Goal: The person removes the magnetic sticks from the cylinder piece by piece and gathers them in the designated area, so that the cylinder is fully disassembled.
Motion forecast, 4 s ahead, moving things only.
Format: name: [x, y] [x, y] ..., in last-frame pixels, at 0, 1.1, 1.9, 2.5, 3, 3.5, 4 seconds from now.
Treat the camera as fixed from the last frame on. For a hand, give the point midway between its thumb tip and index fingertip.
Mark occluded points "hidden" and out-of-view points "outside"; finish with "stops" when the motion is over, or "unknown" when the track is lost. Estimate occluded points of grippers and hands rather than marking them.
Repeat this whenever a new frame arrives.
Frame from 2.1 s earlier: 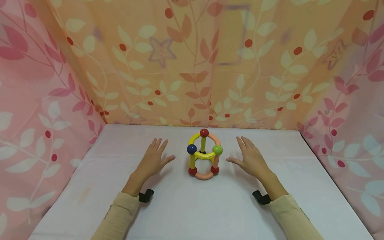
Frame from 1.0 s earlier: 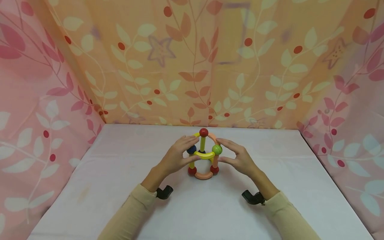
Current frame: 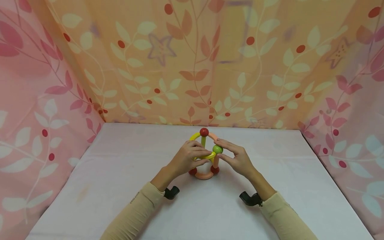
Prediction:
curved yellow magnetic stick: [206, 157] [206, 157] [199, 158] [198, 158] [198, 158] [198, 157] [206, 162]
dark blue magnetic ball: [192, 149] [192, 149] [192, 149] [192, 149] [192, 149] [192, 149] [199, 155]
left hand: [209, 159] [208, 159] [199, 151] [183, 147] [193, 162] [194, 163] [201, 170]
right hand: [216, 150] [215, 151] [220, 151] [223, 151] [213, 160] [213, 161] [217, 158]

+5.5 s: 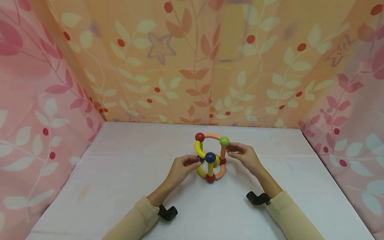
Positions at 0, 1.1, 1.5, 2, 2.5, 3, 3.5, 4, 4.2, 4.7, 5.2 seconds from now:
curved yellow magnetic stick: [216, 161] [216, 161] [217, 160] [218, 160] [219, 159] [220, 159] [231, 157] [246, 145] [250, 141] [257, 135] [256, 141]
left hand: [199, 162] [209, 152] [213, 156] stops
right hand: [226, 149] [219, 157] [213, 160] [214, 161] [215, 158] [217, 159] [228, 156] [243, 144] [248, 140] [254, 135] [253, 142]

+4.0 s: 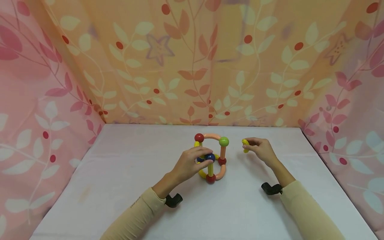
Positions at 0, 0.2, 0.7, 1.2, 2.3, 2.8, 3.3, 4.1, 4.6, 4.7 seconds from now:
curved yellow magnetic stick: [245, 145] [250, 140] [256, 135] [255, 140] [254, 145] stops
left hand: [213, 159] [213, 159] [212, 159] [212, 159] [212, 159] [212, 159] [213, 159] [212, 159] [205, 156] [203, 155]
right hand: [243, 143] [248, 139] [254, 134] [253, 141] [251, 142] [247, 142] [240, 148] [217, 160] [210, 159] [209, 159]

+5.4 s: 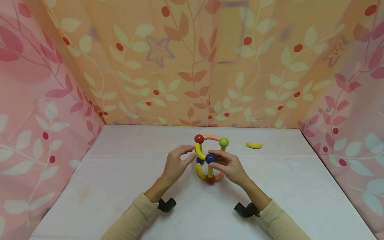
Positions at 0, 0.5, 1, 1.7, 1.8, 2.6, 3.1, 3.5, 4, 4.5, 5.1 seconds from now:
left hand: [196, 152] [197, 153] [200, 151] [201, 150] [201, 150] [199, 150] [198, 150] [198, 151] [195, 155] [198, 166] [211, 166]

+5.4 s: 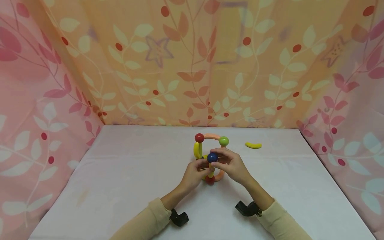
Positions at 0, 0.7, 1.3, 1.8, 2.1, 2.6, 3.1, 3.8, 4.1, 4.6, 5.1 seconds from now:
dark blue magnetic ball: [212, 158] [214, 155] [217, 153] [239, 132] [243, 128] [240, 130] [239, 134] [236, 134] [237, 133] [237, 134] [233, 136]
right hand: [210, 158] [212, 156] [215, 153] [238, 133] [242, 127] [237, 128] [236, 133] [233, 132] [234, 133] [235, 132] [238, 131]

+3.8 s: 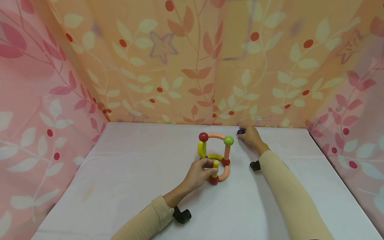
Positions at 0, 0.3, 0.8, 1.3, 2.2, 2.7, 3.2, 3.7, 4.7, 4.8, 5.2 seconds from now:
dark blue magnetic ball: [241, 133] [243, 133] [243, 133] [238, 135] [233, 138] stops
left hand: [217, 168] [217, 168] [217, 168] [217, 168] [217, 168] [217, 168] [218, 168] [218, 168] [212, 173] [211, 174] [213, 178]
right hand: [239, 131] [239, 132] [241, 131] [243, 130] [233, 139] [233, 138] [238, 135] [242, 140] [216, 164] [215, 165] [213, 168]

